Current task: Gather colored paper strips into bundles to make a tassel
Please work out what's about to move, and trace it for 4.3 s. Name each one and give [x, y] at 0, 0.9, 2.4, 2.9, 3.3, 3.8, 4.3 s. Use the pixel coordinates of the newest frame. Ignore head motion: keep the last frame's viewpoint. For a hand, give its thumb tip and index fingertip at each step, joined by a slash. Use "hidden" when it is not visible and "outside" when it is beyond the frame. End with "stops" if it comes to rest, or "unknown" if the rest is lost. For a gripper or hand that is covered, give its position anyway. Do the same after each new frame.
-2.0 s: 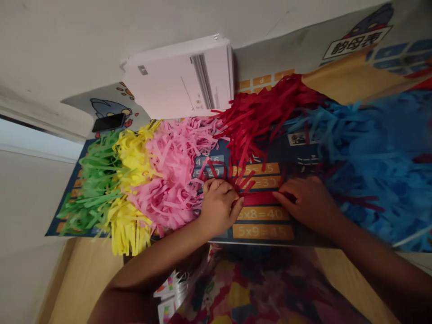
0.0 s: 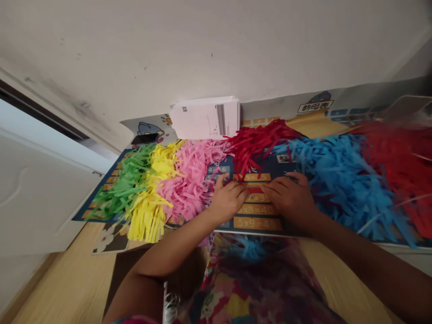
dark red fringed paper tassel: [254, 191] [259, 202] [258, 201] [256, 201] [258, 191] [270, 235] [256, 220]
left hand: [247, 195]/[250, 195] [243, 201]/[241, 203] [245, 202]/[243, 203] [250, 205]/[254, 203] [253, 200]/[258, 199] [262, 206]/[265, 209] [247, 193]/[251, 196]
right hand: [270, 192]/[263, 194] [274, 200]/[279, 204] [273, 198]/[273, 202] [264, 200]/[261, 203] [261, 196]/[259, 201] [266, 211]/[268, 209] [263, 180]/[262, 180]

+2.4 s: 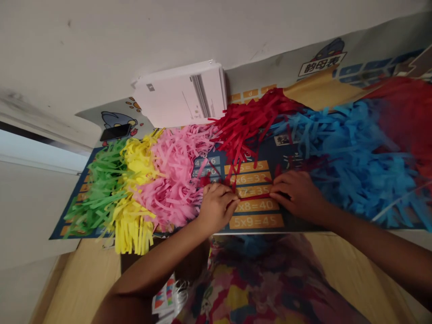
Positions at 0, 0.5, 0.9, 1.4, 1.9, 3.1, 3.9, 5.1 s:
dark red fringed paper tassel: [254, 196] [252, 197] [254, 190] [273, 261] [253, 232] [253, 236] [257, 222] [254, 238]
left hand: [239, 200]/[238, 200] [245, 203]/[250, 200] [249, 202]/[254, 199] [261, 226]/[265, 228] [240, 201]/[245, 204] [262, 206]/[263, 207] [264, 213]/[267, 211] [267, 219]/[269, 217]
right hand: [271, 192]/[272, 194] [261, 196]/[258, 198] [258, 198]/[255, 201] [266, 231]/[269, 221] [260, 178]/[258, 176] [269, 207]/[266, 200] [270, 208]/[271, 206] [276, 212]/[278, 207]

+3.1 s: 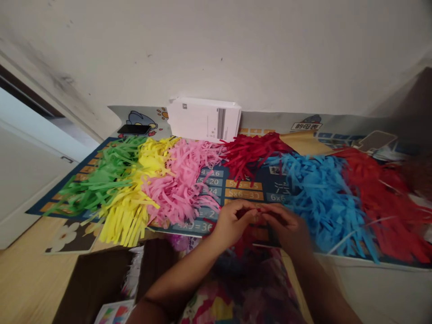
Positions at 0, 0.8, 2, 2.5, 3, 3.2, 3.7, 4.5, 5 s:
dark red fringed paper tassel: [246, 236] [251, 223] [248, 235] [253, 229] [258, 225] [259, 225] [267, 227] [258, 227] [238, 235]
thin white ribbon: [351, 234] [351, 234] [351, 234] [351, 234] [351, 234] [351, 234] [351, 234] [383, 220] [308, 221]
left hand: [257, 210]/[257, 212] [258, 216]/[260, 216] [260, 220]/[262, 220] [262, 214]/[267, 217] [266, 208]/[265, 212] [267, 210]/[265, 214] [270, 213]/[270, 214] [265, 204]/[260, 200] [247, 209]/[240, 204]
right hand: [262, 214]/[260, 209] [262, 216]/[263, 215] [267, 219]/[268, 216] [270, 214]/[267, 214] [272, 213]/[270, 209] [269, 213]/[268, 209] [279, 213]/[276, 208] [403, 183]/[388, 184] [260, 214]/[258, 220]

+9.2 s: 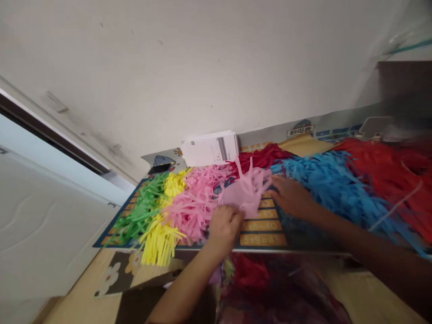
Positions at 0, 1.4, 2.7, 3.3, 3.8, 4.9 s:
pink fringed paper tassel: [243, 193] [272, 216] [269, 211] [271, 213] [270, 209] [274, 206]
left hand: [240, 216]/[243, 214] [261, 236]/[266, 232] [257, 209]/[257, 210] [262, 214]/[263, 221] [262, 211]/[258, 215] [261, 209]/[265, 207]
right hand: [272, 189]/[266, 182] [295, 211]/[291, 205] [277, 204]/[282, 211] [283, 239]/[279, 227] [280, 207]/[282, 213] [286, 202]/[283, 201]

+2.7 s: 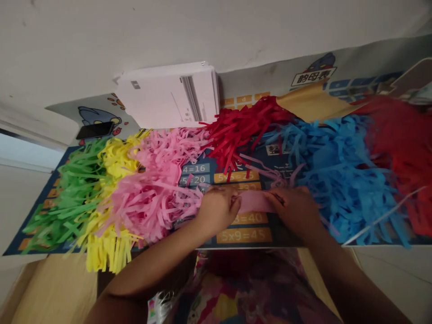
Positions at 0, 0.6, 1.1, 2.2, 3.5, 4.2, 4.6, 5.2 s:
pink fringed paper tassel: [254, 201] [256, 205] [255, 200] [261, 197] [249, 194] [250, 192] [251, 198] [249, 196]
left hand: [238, 199]/[238, 199] [246, 212]/[245, 217] [246, 205]/[239, 209] [245, 200]/[249, 197] [233, 190]/[225, 200] [246, 202]/[241, 198] [238, 203]/[239, 203] [234, 195]/[228, 200]
right hand: [265, 192]/[268, 198] [268, 239]/[264, 221] [269, 200]/[269, 204] [278, 192]/[274, 189] [266, 189]/[270, 195] [260, 193]/[262, 198] [262, 196]/[260, 201] [265, 190]/[268, 193]

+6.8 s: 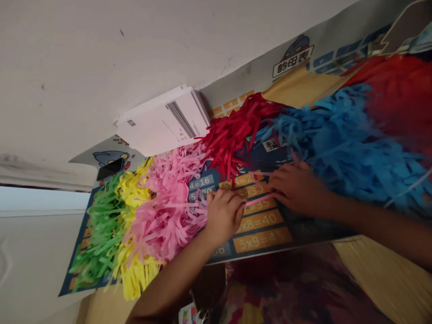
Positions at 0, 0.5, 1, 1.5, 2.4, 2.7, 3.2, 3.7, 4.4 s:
pink fringed paper tassel: [259, 200] [257, 197] [298, 317] [262, 314] [239, 282] [241, 280] [249, 282] [249, 287] [259, 268]
left hand: [244, 204]/[246, 203] [255, 202]/[252, 204] [267, 278]/[273, 278] [266, 271]/[273, 263] [233, 227]/[235, 222] [238, 231]/[241, 227] [254, 241]/[260, 237] [254, 242]/[260, 237] [258, 246]/[264, 248]
right hand: [270, 190]/[270, 192] [259, 197]/[265, 201] [281, 301]/[275, 262] [267, 274]/[274, 255] [265, 147]/[271, 142] [274, 150]/[272, 152] [261, 238]/[264, 228] [266, 234]/[267, 228] [269, 237]/[268, 236]

